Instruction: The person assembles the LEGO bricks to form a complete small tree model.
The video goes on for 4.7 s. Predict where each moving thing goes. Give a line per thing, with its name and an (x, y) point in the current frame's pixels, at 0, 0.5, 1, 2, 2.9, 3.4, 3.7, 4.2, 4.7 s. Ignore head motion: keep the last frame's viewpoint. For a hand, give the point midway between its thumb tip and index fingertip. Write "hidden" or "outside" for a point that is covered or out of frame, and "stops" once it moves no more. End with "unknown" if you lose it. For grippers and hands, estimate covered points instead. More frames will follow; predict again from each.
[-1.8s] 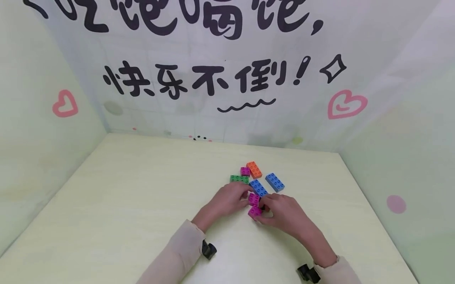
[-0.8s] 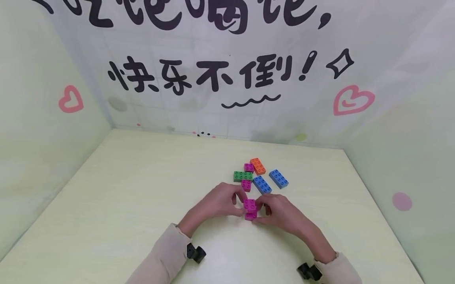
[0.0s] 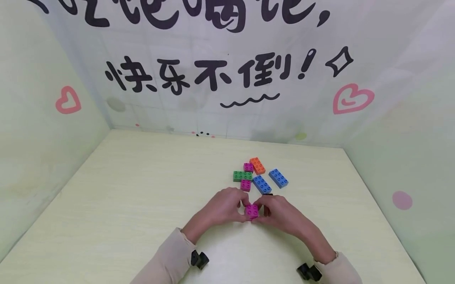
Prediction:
small magenta square brick: (245, 185) (245, 185) (245, 185) (245, 185) (248, 185) (248, 191) (248, 193) (250, 192) (252, 192)
left hand: (250, 215) (249, 216) (250, 216) (250, 217) (248, 187) (248, 193) stops

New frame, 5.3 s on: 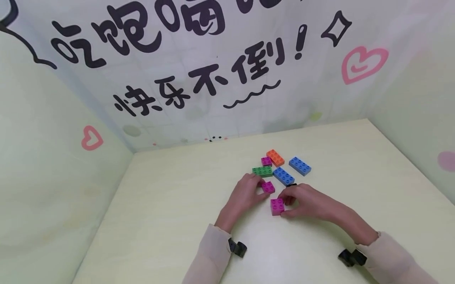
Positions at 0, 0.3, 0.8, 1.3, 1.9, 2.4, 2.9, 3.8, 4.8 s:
small magenta square brick: (268, 188) (268, 188) (271, 195) (277, 204) stops
left hand: (268, 191) (268, 191) (270, 199) (275, 208) stops

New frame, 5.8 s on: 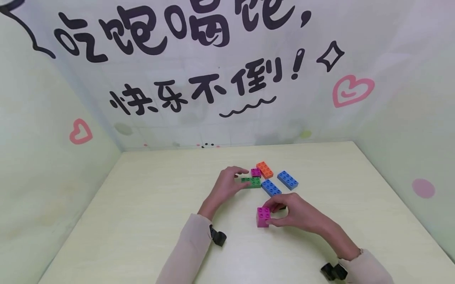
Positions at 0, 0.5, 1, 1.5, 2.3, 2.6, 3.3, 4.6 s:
long green brick: (252, 182) (251, 182) (250, 181) (250, 203) (251, 210) (251, 210) (251, 210) (255, 212)
left hand: (251, 179) (252, 183) (251, 184) (252, 205) (254, 213) (254, 213) (254, 214) (265, 217)
right hand: (266, 218) (266, 218) (266, 218) (266, 218) (263, 216) (262, 215) (262, 216) (273, 189)

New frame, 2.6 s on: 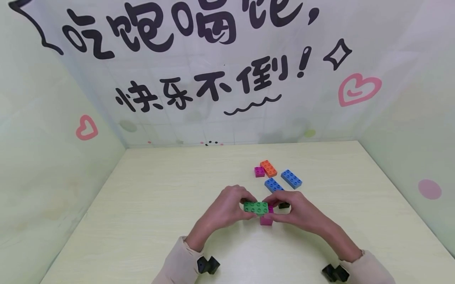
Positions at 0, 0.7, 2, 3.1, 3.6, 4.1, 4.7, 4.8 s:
long blue brick: (274, 185) (274, 185) (272, 188) (274, 182) (281, 200) (284, 204) stops
left hand: (258, 211) (258, 212) (270, 215) stops
right hand: (267, 213) (266, 214) (277, 187) (275, 184) (282, 203) (285, 209) (282, 211) (281, 211)

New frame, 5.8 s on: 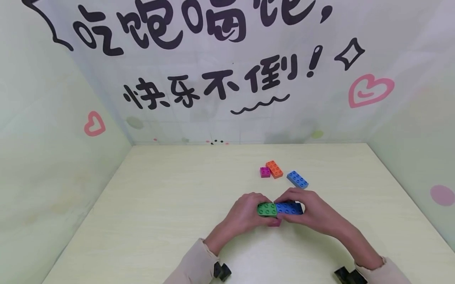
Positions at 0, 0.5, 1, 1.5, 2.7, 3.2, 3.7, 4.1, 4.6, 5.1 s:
long green brick: (267, 209) (266, 209) (264, 208) (264, 209) (264, 210) (268, 215) (255, 205) stops
long orange brick: (274, 169) (274, 169) (274, 169) (276, 169) (273, 178) (270, 204) stops
left hand: (276, 215) (276, 215) (272, 195) (277, 170) (273, 183) (270, 208) (271, 210) stops

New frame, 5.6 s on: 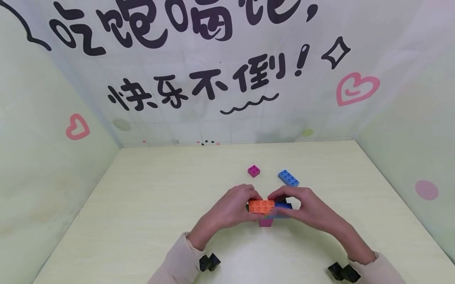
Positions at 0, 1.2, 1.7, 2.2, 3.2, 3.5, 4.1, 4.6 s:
long green brick: (261, 217) (261, 216) (261, 217) (261, 217) hidden hidden hidden (247, 206)
small black square brick: hidden (289, 189) (281, 205) stops
right hand: (275, 204) (293, 195) (286, 209) (285, 211) (280, 208) stops

